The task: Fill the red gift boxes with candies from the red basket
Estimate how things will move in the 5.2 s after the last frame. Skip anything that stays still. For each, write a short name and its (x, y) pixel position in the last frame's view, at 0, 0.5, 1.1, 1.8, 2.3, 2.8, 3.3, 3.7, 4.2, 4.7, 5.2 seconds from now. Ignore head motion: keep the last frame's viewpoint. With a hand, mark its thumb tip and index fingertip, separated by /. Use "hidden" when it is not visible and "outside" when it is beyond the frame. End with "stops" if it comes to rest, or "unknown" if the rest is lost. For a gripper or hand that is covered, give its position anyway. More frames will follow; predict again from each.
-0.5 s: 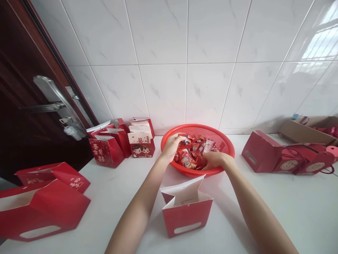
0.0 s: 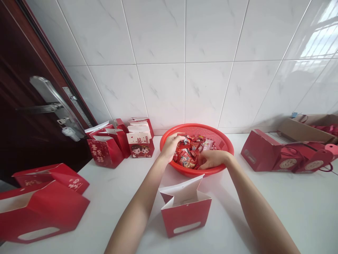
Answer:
small dark red wrapped candy: hidden hidden hidden (196, 142) (192, 134) (188, 130) (174, 133) hidden hidden hidden hidden
left hand: (186, 138)/(184, 140) (187, 137)/(183, 141) (187, 137)/(185, 139) (193, 137)/(195, 143) (188, 135)/(188, 134) (183, 130)/(186, 133) (182, 134)/(180, 129) stops
right hand: (200, 171)/(205, 170) (194, 155)/(196, 157) (197, 141)/(199, 142) (194, 133)/(195, 136) (200, 130)/(199, 130) (191, 134)/(190, 133) (196, 144)/(187, 133) (215, 165)/(206, 156) (212, 148)/(202, 143) (204, 171)/(201, 172) (200, 158)/(206, 161)

